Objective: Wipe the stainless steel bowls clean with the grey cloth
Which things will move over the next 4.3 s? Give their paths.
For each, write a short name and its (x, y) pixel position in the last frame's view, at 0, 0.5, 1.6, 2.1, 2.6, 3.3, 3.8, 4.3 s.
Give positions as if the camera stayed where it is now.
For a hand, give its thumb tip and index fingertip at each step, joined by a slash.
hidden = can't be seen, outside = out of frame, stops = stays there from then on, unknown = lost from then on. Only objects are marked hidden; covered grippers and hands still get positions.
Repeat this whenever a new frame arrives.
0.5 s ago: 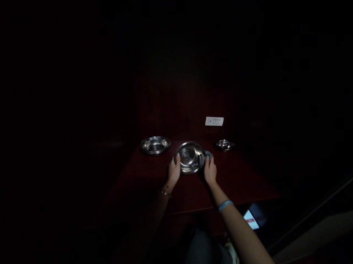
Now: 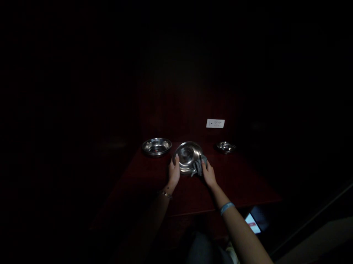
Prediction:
grey cloth: (200, 166) (203, 162) (202, 164) (207, 168) (207, 165) (202, 168) (204, 168) (207, 170)
left hand: (177, 156)/(179, 154) (179, 157)/(181, 155) (180, 157)/(180, 154) (177, 156)/(179, 154) (177, 156)/(179, 154) (170, 156)/(170, 154) stops
right hand: (203, 161)/(200, 160) (206, 160)/(205, 157) (206, 159)/(210, 153) (215, 156)/(202, 157) (218, 159)/(206, 158) (210, 162)/(209, 157) (201, 168)/(207, 163) (213, 164)/(214, 162)

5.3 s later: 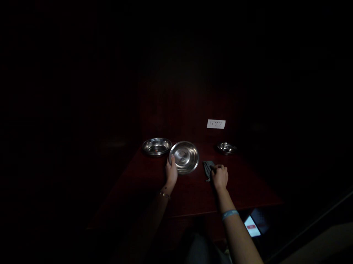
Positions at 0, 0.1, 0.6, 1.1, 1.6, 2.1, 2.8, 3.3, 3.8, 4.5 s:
right hand: (213, 171)/(210, 167) (213, 170)/(210, 167) (209, 166)/(208, 162) (203, 170)/(205, 165) (205, 168)/(203, 168) unknown

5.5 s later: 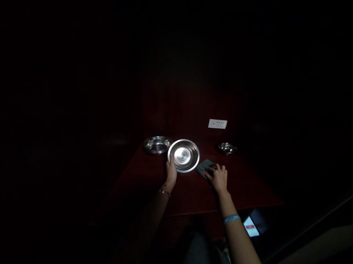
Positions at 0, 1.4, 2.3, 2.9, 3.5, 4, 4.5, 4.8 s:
grey cloth: (207, 169) (207, 170) (201, 174) (199, 174) (199, 174) (200, 175) stops
right hand: (206, 172)/(206, 170) (199, 176)/(196, 168) (200, 173)/(205, 163) (196, 178)/(198, 171) (197, 174)/(199, 177) (198, 171)/(199, 176) (202, 166)/(197, 172) (200, 168)/(197, 177)

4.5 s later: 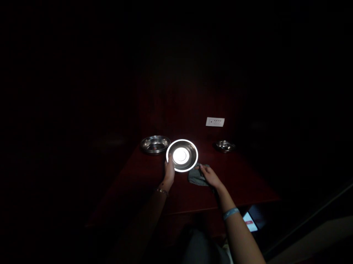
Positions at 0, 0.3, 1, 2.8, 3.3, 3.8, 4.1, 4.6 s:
stainless steel bowl: (182, 155) (182, 155) (183, 155) (187, 157) (188, 157) (195, 158) (196, 158) (189, 150)
grey cloth: (199, 175) (199, 176) (198, 174) (222, 156) (199, 157) (204, 164) (204, 164) (196, 156)
left hand: (171, 154)/(173, 153) (170, 154)/(174, 154) (171, 154)/(174, 152) (175, 155)/(178, 155) (177, 155)/(181, 157) (184, 156)/(186, 156) (185, 156)/(186, 155) (187, 156)/(179, 149)
right hand: (200, 164)/(196, 171) (199, 166)/(195, 176) (194, 177)/(191, 169) (217, 162)/(225, 155) (202, 167)/(197, 163) (205, 163)/(210, 161) (202, 163)/(202, 166) (195, 153)/(194, 159)

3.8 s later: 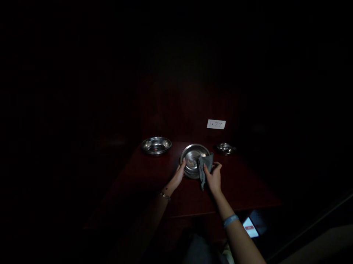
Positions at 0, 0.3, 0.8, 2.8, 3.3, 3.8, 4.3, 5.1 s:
stainless steel bowl: (195, 161) (197, 161) (189, 152) stops
grey cloth: (205, 166) (205, 167) (196, 159) (195, 165) stops
left hand: (184, 158)/(187, 158) (185, 158)/(187, 157) (188, 158)/(179, 150) unknown
right hand: (206, 165)/(211, 163) (202, 165)/(202, 169) (195, 155)/(194, 161) (198, 161)/(198, 162) (198, 160)/(198, 157) (196, 161)/(195, 158) (198, 160)/(197, 162) (197, 160)/(196, 159)

